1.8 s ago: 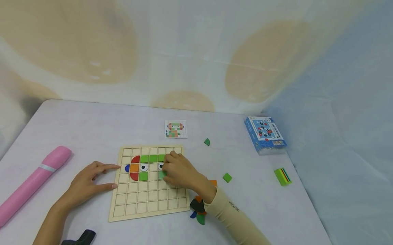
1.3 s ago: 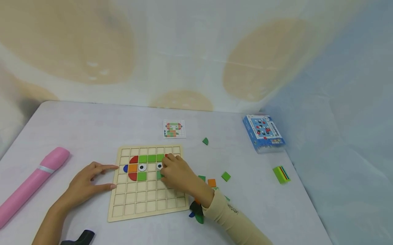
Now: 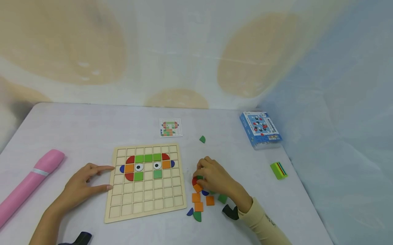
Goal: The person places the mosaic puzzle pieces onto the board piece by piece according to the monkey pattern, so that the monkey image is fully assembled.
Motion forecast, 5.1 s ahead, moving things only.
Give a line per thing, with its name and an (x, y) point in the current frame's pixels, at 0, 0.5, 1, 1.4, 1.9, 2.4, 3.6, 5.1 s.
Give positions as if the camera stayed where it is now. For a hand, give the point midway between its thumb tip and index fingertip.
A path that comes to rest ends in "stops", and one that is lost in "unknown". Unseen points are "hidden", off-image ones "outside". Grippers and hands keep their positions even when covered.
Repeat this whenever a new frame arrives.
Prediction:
red quarter-circle tile: (195, 181) (196, 179) (194, 178) (194, 181) (193, 181) (190, 179) (165, 173) (167, 173)
right hand: (196, 180) (200, 180) (197, 181) (197, 179) (192, 182) (190, 180) (166, 173) (209, 192)

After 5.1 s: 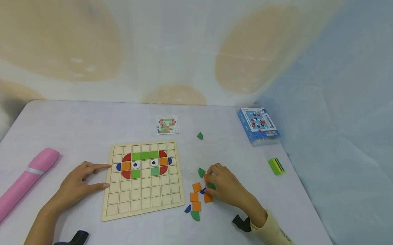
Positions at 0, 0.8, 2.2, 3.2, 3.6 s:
blue semicircle tile: (203, 191) (201, 190) (123, 184) (110, 187) (110, 188)
right hand: (207, 189) (201, 192) (124, 185) (114, 188) (115, 186)

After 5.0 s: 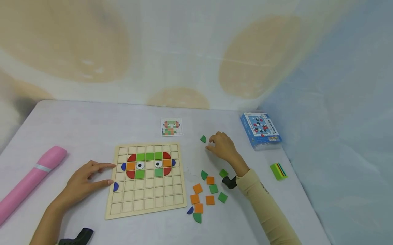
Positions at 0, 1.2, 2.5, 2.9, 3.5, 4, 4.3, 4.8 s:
green quarter-circle tile: (203, 140) (204, 137) (130, 183) stops
right hand: (208, 146) (206, 141) (130, 185) (131, 185) (131, 183) (151, 175) (184, 170) (198, 188)

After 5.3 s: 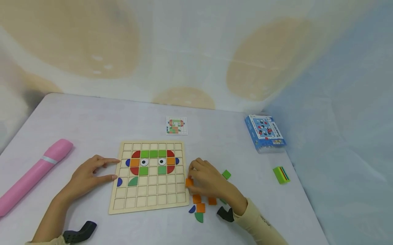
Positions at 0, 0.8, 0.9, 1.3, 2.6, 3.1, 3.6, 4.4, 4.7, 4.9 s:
orange square tile: (189, 182) (142, 180) stops
orange square tile: (212, 201) (212, 201) (212, 201) hidden (204, 193) (160, 182) (152, 179) stops
right hand: (189, 184) (144, 181) (143, 181) (147, 181) (204, 194) (163, 182) (155, 179) (161, 182) (178, 182) (191, 181)

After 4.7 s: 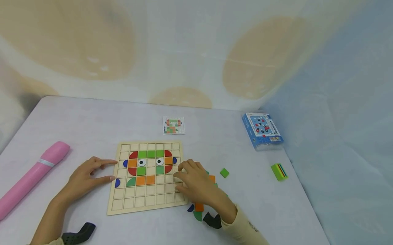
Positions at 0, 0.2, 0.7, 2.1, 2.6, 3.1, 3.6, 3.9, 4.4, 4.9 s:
blue semicircle tile: (191, 208) (191, 208) (191, 208) (188, 205) (149, 193) (119, 192) (119, 193) (116, 193) stops
right hand: (176, 182) (189, 180) (201, 188) (189, 204) (150, 195) (119, 192) (122, 196) (120, 199) (138, 193) (184, 181)

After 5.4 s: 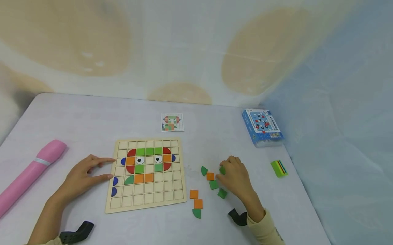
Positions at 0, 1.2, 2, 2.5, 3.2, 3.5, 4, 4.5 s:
lime green square tile: (222, 170) (165, 178) (128, 190) stops
right hand: (219, 173) (168, 179) (131, 190) (130, 191) (151, 187) (192, 173) (214, 184) (214, 187)

